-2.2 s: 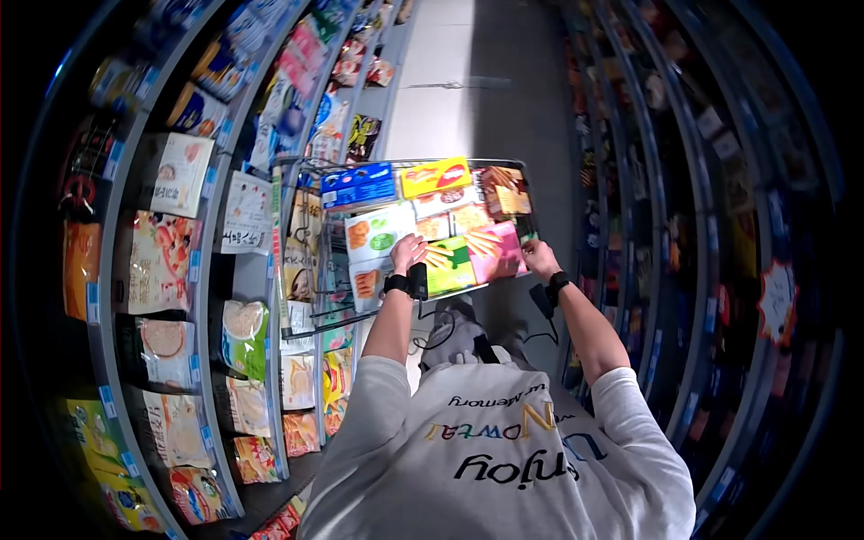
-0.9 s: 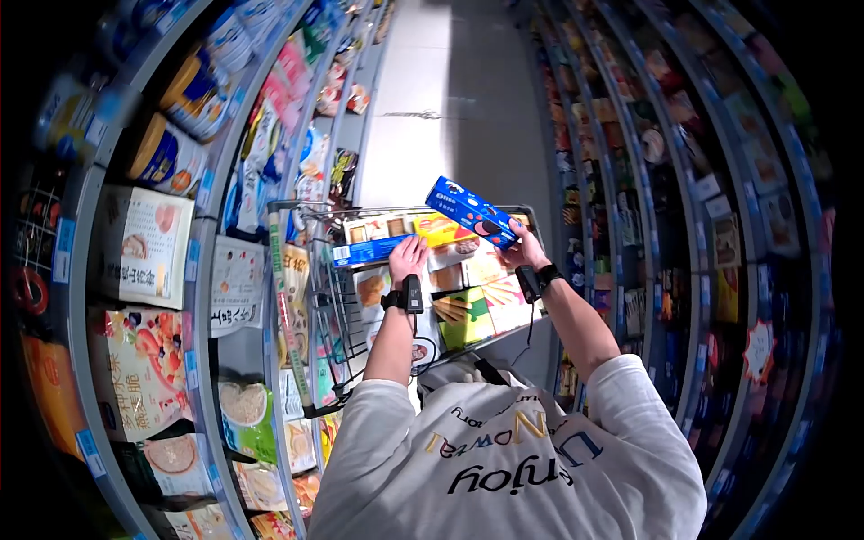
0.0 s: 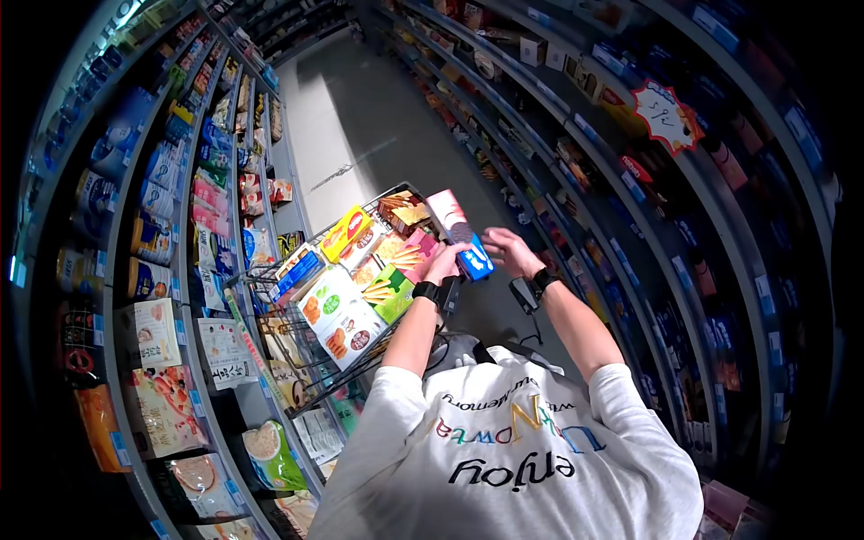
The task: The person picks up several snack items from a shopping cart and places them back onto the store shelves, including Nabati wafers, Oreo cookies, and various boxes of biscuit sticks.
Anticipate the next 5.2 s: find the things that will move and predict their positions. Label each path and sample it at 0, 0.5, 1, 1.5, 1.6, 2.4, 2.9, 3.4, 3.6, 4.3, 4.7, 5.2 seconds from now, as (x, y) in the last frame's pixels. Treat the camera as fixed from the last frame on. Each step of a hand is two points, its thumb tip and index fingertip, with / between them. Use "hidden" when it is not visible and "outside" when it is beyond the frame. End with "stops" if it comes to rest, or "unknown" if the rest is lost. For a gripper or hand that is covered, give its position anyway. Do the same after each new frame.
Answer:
blue and pink Oreo box: (459, 235) (495, 234) (477, 235) (527, 218) (568, 212) (700, 263) (688, 255) hidden hidden hidden hidden hidden
blue and pink Oreo box: (300, 273) (300, 273) (300, 273) (300, 273) (300, 273) (300, 273) (300, 273) (300, 273) (300, 273) (285, 280) (316, 267) (444, 223)
left hand: (469, 240)/(466, 232) (470, 242)/(461, 238) (420, 224)/(432, 225) (478, 196)/(485, 200) (533, 189)/(534, 187) (689, 237)/(697, 215) (662, 244)/(663, 235) (424, 278)/(425, 273) (358, 309)/(360, 306) (319, 303)/(322, 300) (327, 294)/(330, 295) (417, 241)/(409, 231)
right hand: (492, 228)/(487, 227) (539, 206)/(529, 209) (530, 204)/(510, 214) (583, 204)/(573, 207) (626, 209)/(616, 210) (711, 288)/(726, 279) (700, 280)/(709, 270) (534, 269)/(531, 266) (455, 266)/(451, 261) (297, 277)/(282, 262) (319, 270)/(319, 256) (441, 215)/(443, 212)

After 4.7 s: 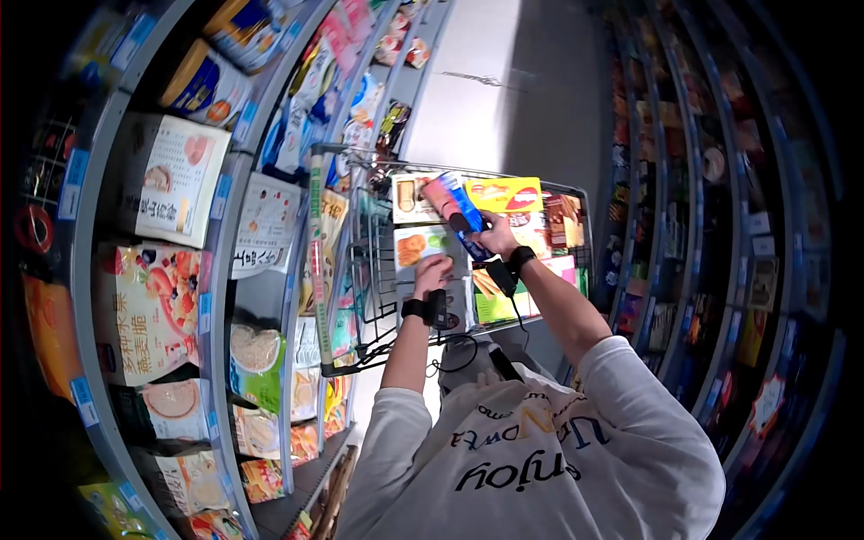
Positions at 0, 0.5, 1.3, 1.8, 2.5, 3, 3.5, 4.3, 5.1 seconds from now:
blue and pink Oreo box: (459, 217) (619, 308) (651, 368) (622, 347) (685, 431) (692, 475) (699, 471) hidden hidden
left hand: (449, 256)/(446, 252) (596, 313)/(591, 288) unknown
right hand: (468, 233)/(474, 212) (631, 313)/(630, 305) (682, 396)/(677, 380) (661, 366)/(656, 351) (682, 456)/(693, 449) (680, 491)/(692, 495) (690, 481)/(699, 481) (566, 335)/(565, 326) (554, 302)/(576, 288)

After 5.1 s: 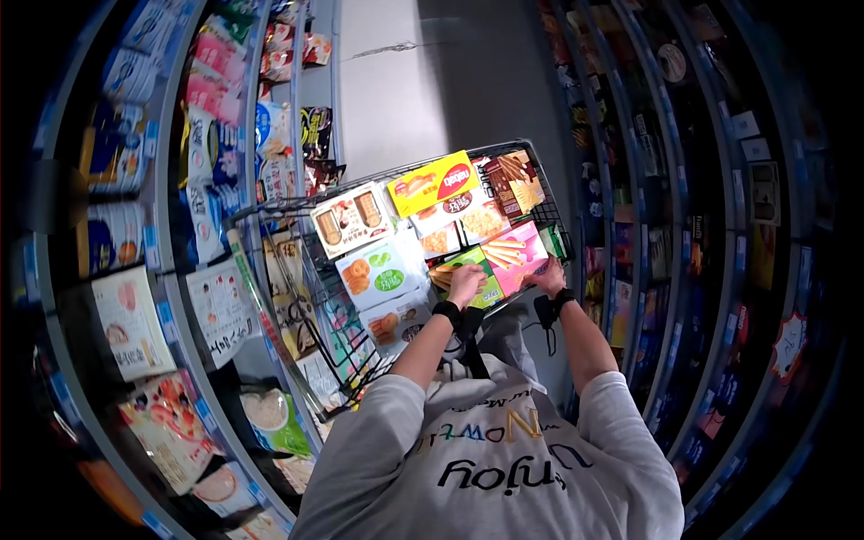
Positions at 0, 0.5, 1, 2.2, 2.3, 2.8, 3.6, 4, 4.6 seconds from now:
pink egg roll box: (516, 256) (520, 226) (563, 232) (696, 301) (697, 303) (694, 287) (789, 130) hidden hidden
wire shopping cart: (405, 263) (389, 219) (399, 167) stops
left hand: (482, 270)/(482, 266) (472, 244)/(475, 241) (541, 212)/(519, 171) (659, 254)/(663, 256) (660, 255)/(665, 257) (653, 240)/(656, 242) (758, 109)/(744, 91) unknown
right hand: (529, 275)/(550, 251) (538, 244)/(550, 230) (587, 229)/(606, 206) (718, 321)/(715, 290) (718, 321)/(716, 290) (719, 307)/(715, 275) (786, 153)/(795, 137) unknown

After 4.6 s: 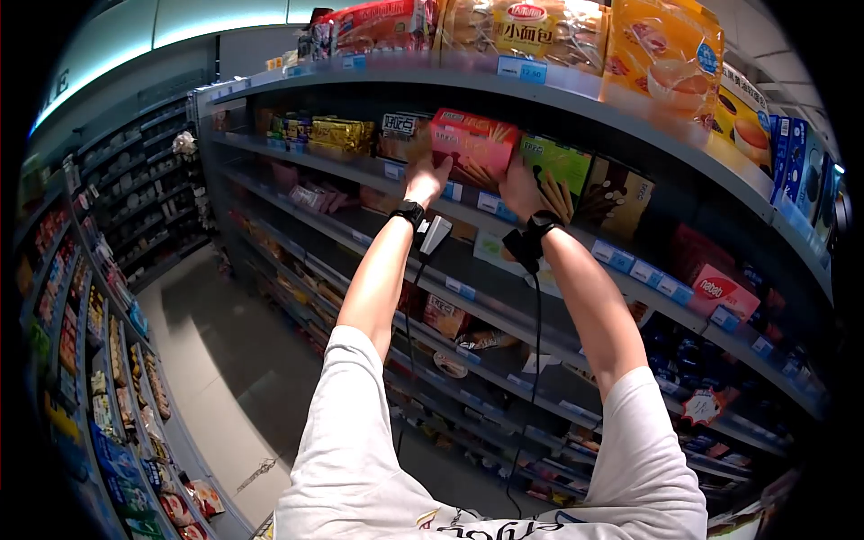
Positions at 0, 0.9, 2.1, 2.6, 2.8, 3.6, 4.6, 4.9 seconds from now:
pink egg roll box: (474, 147) (479, 169) hidden hidden hidden hidden hidden hidden
yellow Nabati wafer box: (290, 517) (290, 517) (268, 500) (280, 499) (308, 495) (497, 519) (559, 488) (570, 481)
left hand: (450, 156)/(439, 150) (394, 422)/(389, 417) (276, 503)/(251, 492) (282, 497)/(272, 495) (301, 489)/(308, 489) (453, 513)/(468, 509) (526, 482)/(535, 479) (550, 476)/(546, 469)
right hand: (502, 167)/(514, 141) (425, 380)/(418, 375) (376, 512)/(375, 508) (389, 512)/(388, 509) (400, 507)/(398, 498) (533, 519)/(530, 506) (610, 476)/(591, 478) (602, 479)/(599, 472)

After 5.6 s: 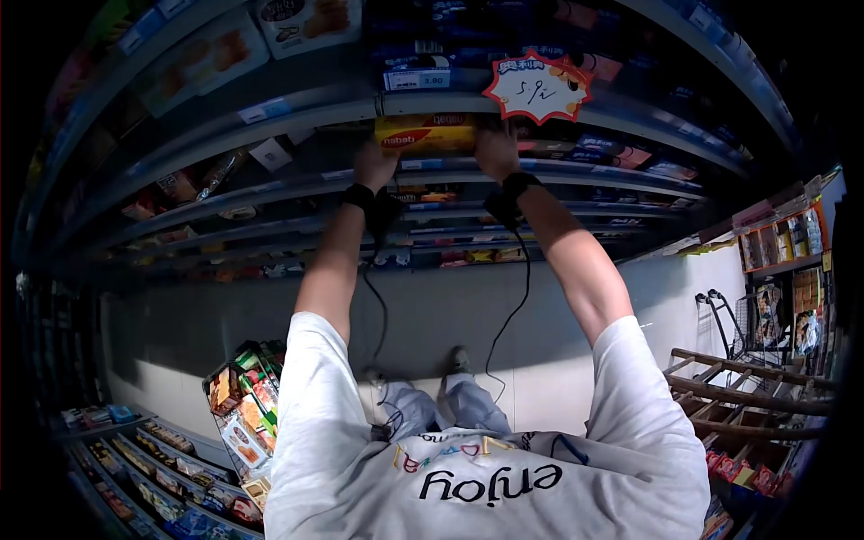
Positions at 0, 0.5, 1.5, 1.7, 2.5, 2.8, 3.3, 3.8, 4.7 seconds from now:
green egg roll box: (284, 429) (284, 429) (280, 426) (289, 420) (232, 382) (248, 362) (246, 366) (240, 371) (47, 216)
left hand: (397, 146)/(388, 138) (370, 266)/(357, 251) (271, 429)/(269, 428) (285, 425)/(278, 429) (239, 396)/(239, 386) (231, 389)/(242, 376) (236, 388)/(241, 377) (231, 394)/(237, 384) (67, 232)/(63, 220)
right hand: (477, 138)/(481, 117) (429, 237)/(415, 219) (308, 394)/(304, 389) (315, 390)/(311, 385) (242, 376)/(251, 363) (262, 357)/(263, 336) (255, 360)/(254, 340) (249, 353)/(248, 344) (51, 214)/(49, 166)

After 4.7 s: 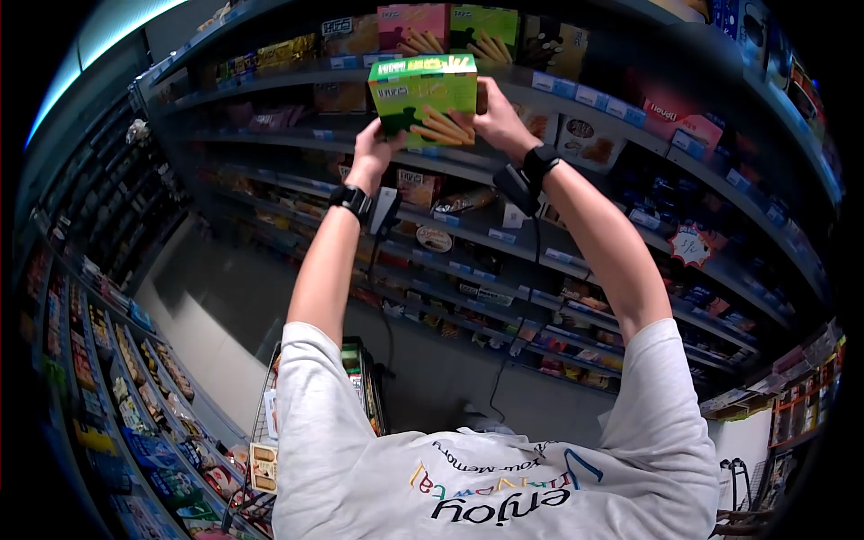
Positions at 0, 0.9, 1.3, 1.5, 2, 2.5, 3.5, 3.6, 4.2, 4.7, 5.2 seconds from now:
green egg roll box: (424, 101) (483, 32) (475, 32) (475, 32) hidden hidden hidden hidden hidden hidden hidden
brown and yellow egg roll box: (295, 365) (295, 365) (295, 365) (295, 365) (295, 365) (295, 365) (315, 354) (328, 350) (382, 350) (394, 355) (398, 344)
left hand: (404, 130)/(403, 118) (461, 48)/(436, 32) (434, 102)/(423, 88) (386, 229)/(375, 220) (347, 432)/(347, 430) (314, 380)/(310, 386) (322, 358)/(329, 354) (337, 356)/(344, 351) (355, 368)/(365, 369) (354, 357)/(374, 353) (369, 363)/(377, 356)
right hand: (454, 109)/(469, 80) (509, 40)/(518, 38) (493, 69)/(492, 50) (433, 161)/(425, 147) (387, 383)/(385, 379) (392, 387)/(392, 385) (374, 366)/(377, 363) (364, 358)/(372, 352) (406, 346)/(407, 336) (419, 334)/(420, 326) (429, 322)/(427, 345)

